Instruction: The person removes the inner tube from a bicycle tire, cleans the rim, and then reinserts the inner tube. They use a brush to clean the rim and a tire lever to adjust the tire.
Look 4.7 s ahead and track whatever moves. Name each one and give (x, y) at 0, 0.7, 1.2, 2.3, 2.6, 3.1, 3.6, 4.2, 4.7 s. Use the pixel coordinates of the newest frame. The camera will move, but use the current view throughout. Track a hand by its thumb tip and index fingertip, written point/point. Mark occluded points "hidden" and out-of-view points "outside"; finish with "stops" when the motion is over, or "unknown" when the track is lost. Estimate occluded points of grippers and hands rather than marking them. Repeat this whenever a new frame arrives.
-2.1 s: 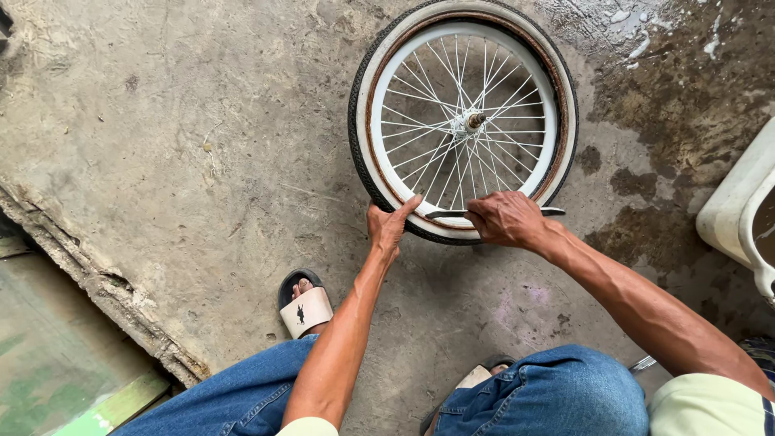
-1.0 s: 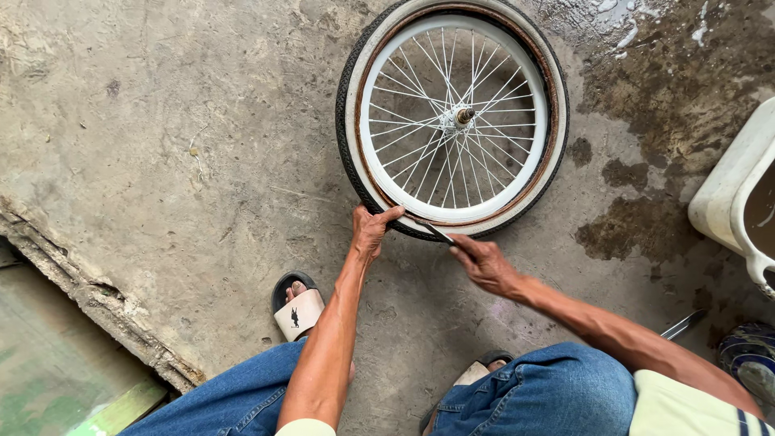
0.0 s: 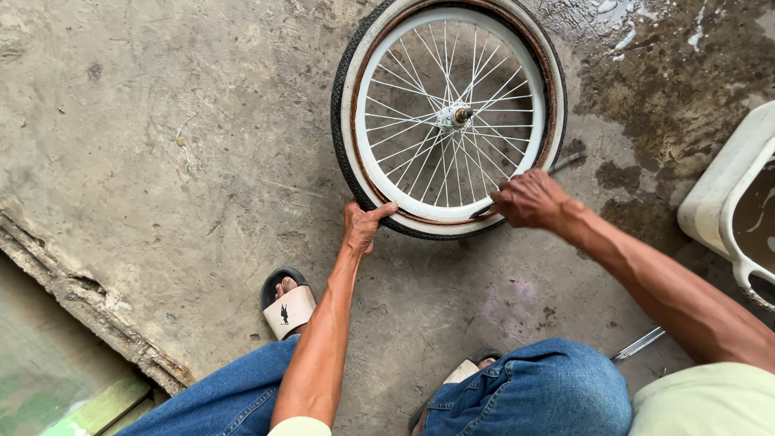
white spoked bicycle wheel with whitewall tire: (451, 116) (450, 114) (449, 114) (448, 119) (448, 119) (448, 121) (445, 128) stops
metal tire lever: (528, 188) (501, 255) (509, 255) (508, 253) (512, 256) (507, 255) (525, 254) (529, 251) (503, 258)
left hand: (394, 207)/(389, 195) (392, 202)/(387, 189) (382, 177)/(368, 173) (354, 155)/(348, 160) (350, 160)/(347, 155) (352, 138)/(343, 139) (350, 160)/(343, 154) (340, 156)/(340, 151) (348, 124)/(330, 125)
right hand: (497, 206)/(510, 202) (486, 244)/(493, 212) (482, 239)/(480, 216) (482, 244)/(474, 217) (484, 245)/(476, 219) (481, 247)/(473, 221) (494, 249)/(483, 225) (502, 249)/(487, 227) (479, 257)/(468, 233)

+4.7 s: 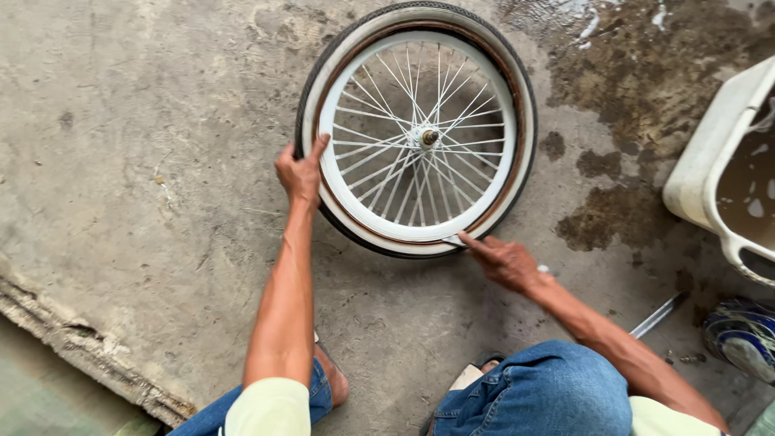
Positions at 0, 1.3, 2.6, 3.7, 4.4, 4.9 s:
metal tire lever: (498, 254) (505, 236) (501, 226) (526, 200) (499, 266) (500, 267)
left hand: (328, 139)/(310, 141) (429, 258)/(437, 235) (359, 210)/(358, 202) (352, 199)/(354, 196) (356, 205)/(357, 197) (331, 162)/(321, 165)
right hand: (474, 255)/(460, 233) (480, 244)/(468, 225) (477, 238)/(472, 222) (483, 214)/(479, 213) (481, 254)/(479, 232) (476, 254)/(470, 235)

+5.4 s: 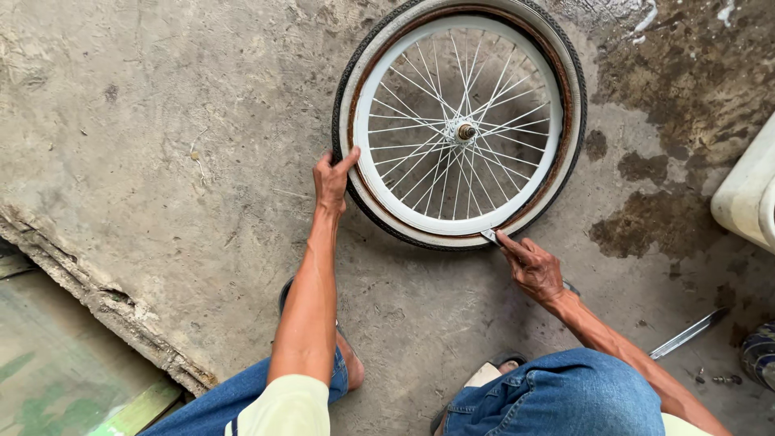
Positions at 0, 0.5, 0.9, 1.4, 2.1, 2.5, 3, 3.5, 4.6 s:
metal tire lever: (529, 263) (542, 261) (540, 260) (539, 260) (537, 259) (541, 257) (541, 253) (539, 253) (497, 265)
left hand: (356, 151)/(355, 150) (354, 139)/(360, 138) (355, 131)/(370, 143) (363, 196)/(376, 185) (369, 192)/(378, 182) (362, 187)/(387, 175) (380, 180)/(382, 175) (330, 143)/(368, 146) (420, 190)/(412, 173)
right hand: (507, 251)/(499, 231) (517, 252)/(506, 232) (515, 253)/(503, 233) (515, 254)/(502, 235) (512, 254)/(498, 235) (514, 252)/(499, 235) (517, 251)/(495, 235) (514, 250)/(493, 233) (471, 256)/(459, 237)

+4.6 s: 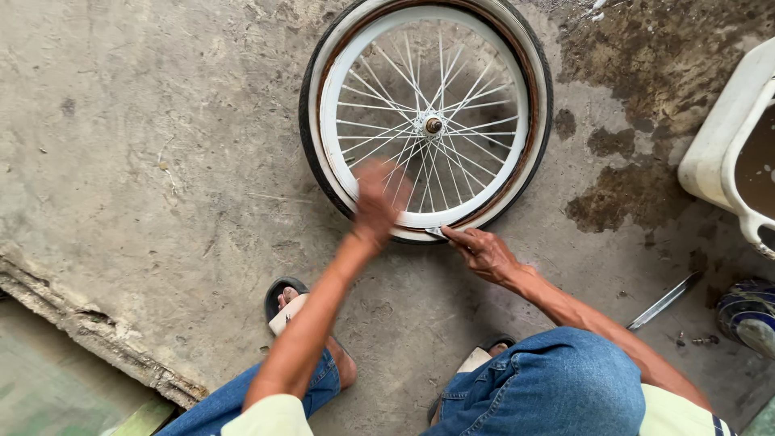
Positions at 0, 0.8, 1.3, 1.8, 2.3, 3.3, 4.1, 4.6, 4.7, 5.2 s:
white spoked bicycle wheel with whitewall tire: (427, 121) (424, 114) (430, 115) (433, 117) (437, 111) (438, 118) (444, 108) (422, 102) stops
metal tire lever: (481, 251) (513, 221) (503, 222) (496, 216) (509, 208) (490, 206) (487, 226) (504, 219) (512, 210) (491, 195)
left hand: (399, 183)/(389, 166) (432, 239)/(436, 218) (426, 239)/(435, 223) (426, 247)/(430, 227) (439, 238)/(437, 224) (410, 202)/(386, 217) (433, 195)/(416, 185) (391, 178)/(378, 168) (386, 176)/(373, 165) (407, 191)/(383, 179)
right hand: (455, 245)/(442, 227) (489, 225)/(476, 205) (486, 229)/(473, 208) (479, 229)/(471, 216) (479, 214)/(486, 196) (461, 207)/(461, 207) (483, 226)/(476, 204) (466, 221)/(463, 197) (471, 219)/(470, 190) (464, 206)/(463, 184)

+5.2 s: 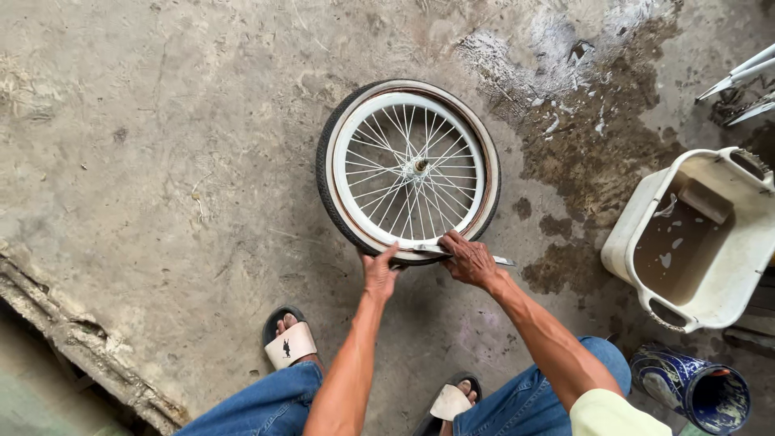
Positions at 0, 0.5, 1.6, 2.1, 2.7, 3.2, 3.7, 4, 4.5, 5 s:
metal tire lever: (463, 254) (461, 242) (464, 233) (462, 223) (439, 282) (473, 261) (467, 252) (463, 243) (461, 241) (448, 244)
left hand: (394, 243)/(372, 230) (407, 240)/(398, 237) (405, 245)/(396, 242) (408, 243)/(401, 247) (408, 250)/(401, 243) (387, 240)/(381, 231) (382, 238)/(375, 231) (379, 237)/(375, 232) (379, 237)/(376, 233) (393, 244)/(386, 238)
right hand: (440, 261)/(441, 243) (440, 265)/(435, 244) (435, 241)/(434, 247) (434, 238)/(430, 238) (437, 289)/(434, 258) (451, 267)/(449, 242) (443, 258)/(440, 232) (438, 253)/(440, 236) (440, 249)/(441, 237) (424, 255)/(425, 242)

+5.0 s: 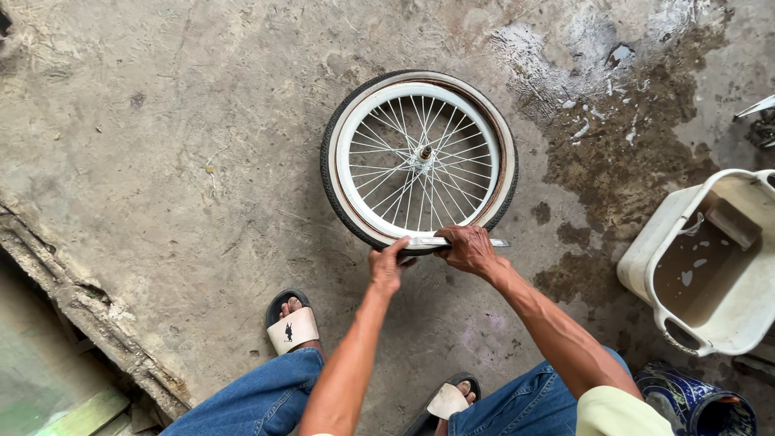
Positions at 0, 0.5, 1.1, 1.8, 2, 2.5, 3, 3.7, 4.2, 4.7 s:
metal tire lever: (459, 242) (472, 240) (482, 213) (472, 201) (471, 202) (454, 233) (450, 280) (467, 285) (457, 247) (446, 249)
left hand: (403, 237)/(396, 230) (406, 240)/(398, 233) (407, 240)/(402, 237) (410, 240)/(404, 235) (410, 242)/(404, 236) (408, 241)/(400, 236) (413, 242)/(402, 233) (381, 221)/(373, 215) (410, 249)/(383, 228) (402, 257)/(404, 247)
right hand: (434, 251)/(436, 238) (442, 234)/(444, 228) (455, 225)/(469, 228) (441, 226)/(465, 217) (439, 235)/(466, 221) (443, 237)/(452, 230) (445, 283)/(448, 259) (459, 267)/(446, 256) (439, 260)/(441, 234) (427, 264)/(433, 240)

